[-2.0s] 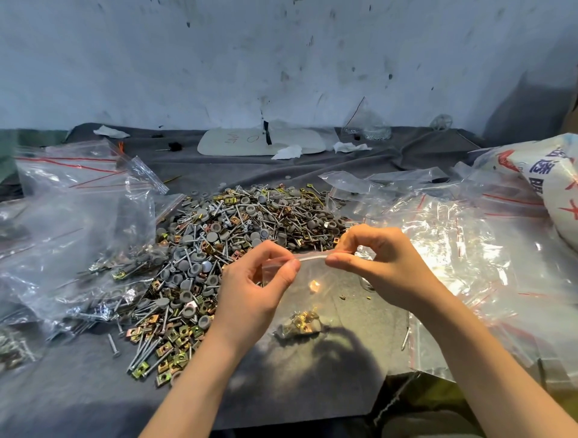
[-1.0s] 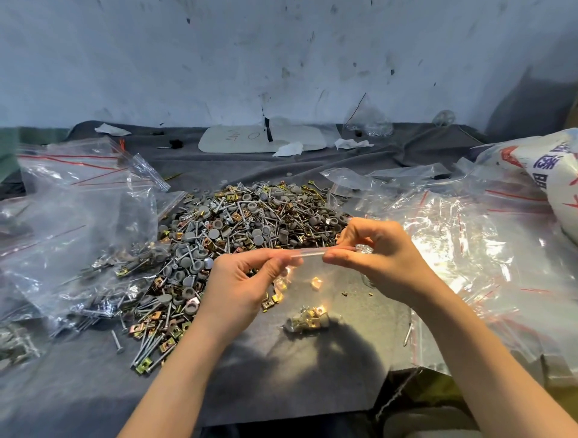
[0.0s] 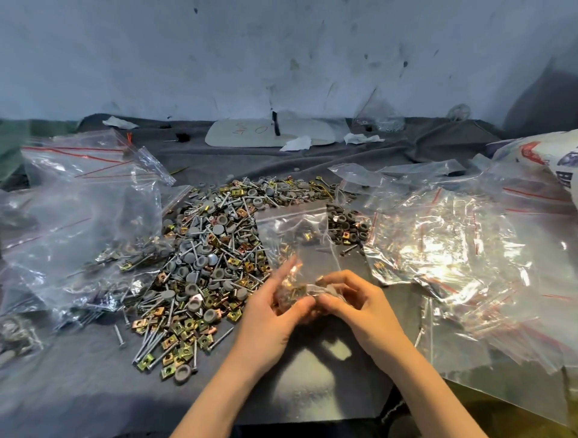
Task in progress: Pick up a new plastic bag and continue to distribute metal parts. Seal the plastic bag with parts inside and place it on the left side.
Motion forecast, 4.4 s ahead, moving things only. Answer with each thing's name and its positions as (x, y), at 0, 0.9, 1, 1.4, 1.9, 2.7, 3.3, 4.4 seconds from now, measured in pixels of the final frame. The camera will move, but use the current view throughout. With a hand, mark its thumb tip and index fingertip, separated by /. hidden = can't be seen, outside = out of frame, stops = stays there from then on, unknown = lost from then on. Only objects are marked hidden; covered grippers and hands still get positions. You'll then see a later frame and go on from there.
clear zip bag of metal parts: (298, 255) (102, 207) stops
clear zip bag with red stripe: hidden hidden hidden hidden hidden (465, 352) (325, 249) (324, 280)
left hand: (310, 303)/(300, 254) (171, 212)/(117, 152) (254, 226)/(232, 174) (409, 264)/(415, 241) (391, 251)/(391, 249) (434, 353)/(462, 341) (321, 284)/(333, 282) (323, 288)/(321, 286)
right hand: (315, 299)/(317, 289) (327, 296)/(318, 295) (326, 293)/(318, 295) (411, 280)/(405, 278) (401, 277)/(397, 272) (536, 282)/(535, 275) (331, 281)/(331, 273) (333, 290)/(343, 268)

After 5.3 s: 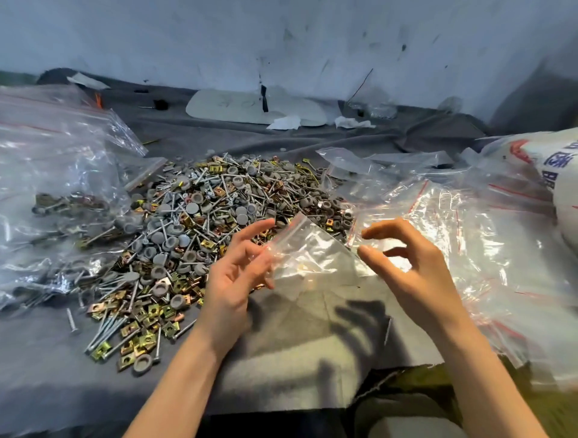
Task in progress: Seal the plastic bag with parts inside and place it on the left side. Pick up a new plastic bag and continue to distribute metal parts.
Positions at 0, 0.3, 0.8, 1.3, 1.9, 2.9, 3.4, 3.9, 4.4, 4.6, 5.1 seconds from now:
clear zip bag with red stripe: (312, 253) (295, 262) (333, 305) (314, 306) (292, 309) (308, 329) (308, 324) (299, 332) stops
long silver screw: (387, 331) (386, 333) (379, 278) (291, 246) hidden (295, 346) (296, 346) (283, 350) stops
long silver screw: hidden hidden (328, 238) (320, 238) (314, 238) (299, 286) (297, 329) (294, 326) hidden hidden hidden
long silver screw: hidden hidden (305, 237) hidden hidden hidden (303, 234) (286, 256) (288, 268) (289, 303) (293, 304)
left hand: (276, 258)/(276, 274) (248, 235)/(255, 252) (303, 294)/(300, 293) (280, 272)/(286, 273) (242, 265)/(247, 272) (274, 271)/(279, 278) (269, 270)/(281, 273) (271, 273)/(281, 274) (274, 273)/(283, 277) (272, 272)/(282, 273) (271, 270)/(279, 270)
right hand: (349, 246)/(362, 243) (371, 322)/(387, 316) (377, 267)/(383, 261) (304, 244)/(307, 245) (307, 241)/(305, 236) (295, 250)/(286, 245) (313, 237)/(303, 225) (289, 257)/(283, 251) (294, 258)/(287, 250) (315, 228)/(308, 226) (319, 234)/(317, 229)

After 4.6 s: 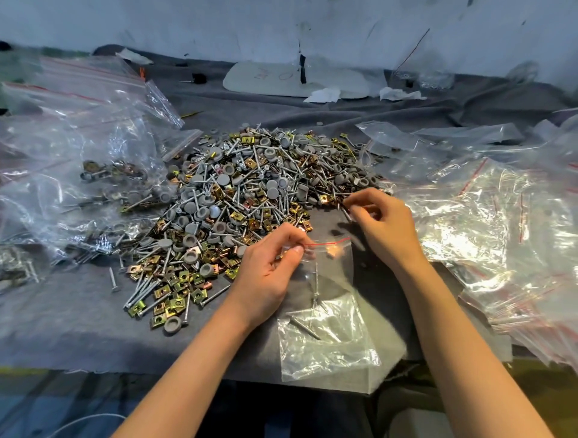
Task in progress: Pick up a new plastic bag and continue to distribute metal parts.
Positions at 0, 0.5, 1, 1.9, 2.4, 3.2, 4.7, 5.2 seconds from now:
clear zip bag with red stripe: (325, 310) (326, 309) (327, 313) (327, 309) (327, 310) (327, 309) (318, 305) (316, 298)
long silver screw: (304, 328) (306, 328) (306, 331) (307, 330) (307, 331) (307, 330) (295, 324) (295, 321)
long silver screw: (346, 213) (351, 207) (332, 252) (328, 282) (327, 284) (328, 283) (327, 287) (321, 284)
long silver screw: hidden hidden hidden hidden (347, 208) (320, 233) (318, 244) (321, 264)
left hand: (300, 248)/(311, 250) (299, 246)/(307, 246) (301, 247)/(309, 250) (299, 246)/(306, 248) (300, 246)/(307, 248) (300, 244)/(309, 247) (301, 242)/(311, 239) (292, 236)/(301, 236)
right hand: (349, 206)/(341, 203) (353, 213)/(351, 207) (323, 232)/(324, 225) (357, 204)/(359, 195) (345, 209)/(346, 196) (324, 229)/(324, 222) (322, 229)/(312, 235) (328, 228)/(326, 223)

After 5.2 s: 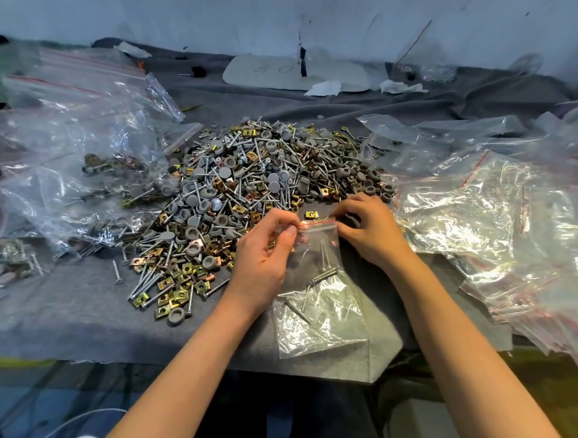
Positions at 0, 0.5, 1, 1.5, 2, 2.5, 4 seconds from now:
clear zip bag with red stripe: (318, 289) (319, 289) (318, 293) (305, 284) (309, 290) (308, 286) (305, 285)
long silver screw: (297, 312) (297, 312) (298, 314) (285, 309) (287, 311) (287, 313) (288, 308)
left hand: (294, 227)/(304, 227) (294, 228)/(304, 229) (301, 232)/(309, 232) (281, 221)/(291, 223) (298, 232)/(309, 233) (285, 223)/(296, 225) (298, 228)/(299, 237)
right hand: (330, 221)/(328, 216) (336, 204)/(331, 199) (325, 208)/(314, 210) (329, 225)/(327, 216) (332, 212)/(334, 205) (336, 223)/(326, 219) (303, 241)/(298, 223)

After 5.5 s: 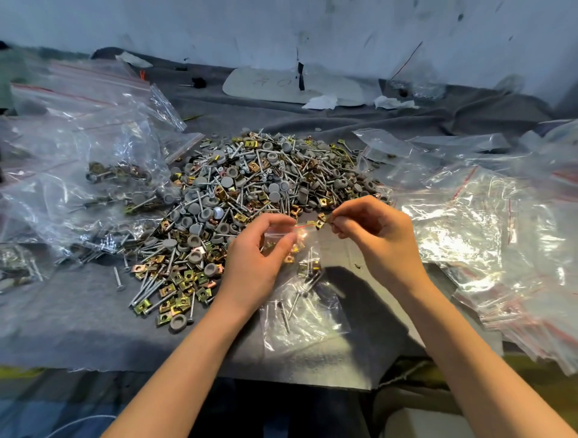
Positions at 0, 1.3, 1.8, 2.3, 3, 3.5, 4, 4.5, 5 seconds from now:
clear zip bag with red stripe: (301, 289) (293, 251) (296, 226) (293, 224) (304, 197) (277, 182) (273, 190) (284, 177) (308, 188)
square brass clip nut: hidden hidden (311, 171) (339, 137) (320, 141) hidden hidden hidden hidden
left hand: (295, 234)/(298, 219) (299, 186)/(307, 184) (311, 184)/(314, 167) (302, 196)/(308, 187) (330, 190)/(327, 184) (283, 156)/(285, 156) (270, 161)/(273, 155) (286, 157)/(289, 151) (317, 175)/(319, 171)
right hand: (333, 220)/(333, 212) (333, 165)/(324, 154) (313, 181)/(313, 174) (341, 144)/(342, 134) (314, 154)/(315, 146) (326, 204)/(325, 200) (302, 240)/(300, 227) (356, 166)/(357, 158) (352, 121)/(344, 112)

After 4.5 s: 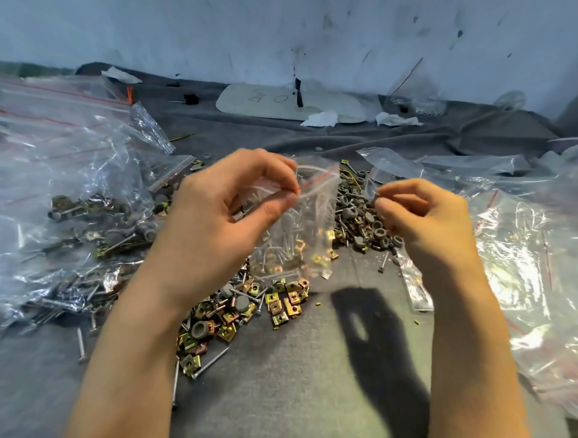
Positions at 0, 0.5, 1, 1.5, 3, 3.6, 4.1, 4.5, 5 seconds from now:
clear zip bag with red stripe: (294, 226) (326, 243) (308, 238) (320, 249) (313, 231) (298, 223) (299, 222) (304, 226) (314, 229)
round gray plastic cap: hidden hidden hidden hidden hidden hidden (363, 248) (376, 191) hidden
left hand: (296, 201)/(300, 194) (339, 229)/(339, 220) (316, 215)/(316, 208) (336, 221)/(338, 220) (321, 217)/(329, 205) (300, 200)/(300, 192) (296, 198)/(297, 191) (314, 208)/(313, 196) (322, 218)/(322, 203)
right hand: (372, 201)/(376, 193) (379, 156)/(369, 146) (326, 255)/(323, 250) (342, 185)/(347, 168) (385, 150)/(388, 151) (368, 229)/(374, 221) (359, 245)/(358, 235) (377, 188)/(376, 185) (381, 163)/(381, 148)

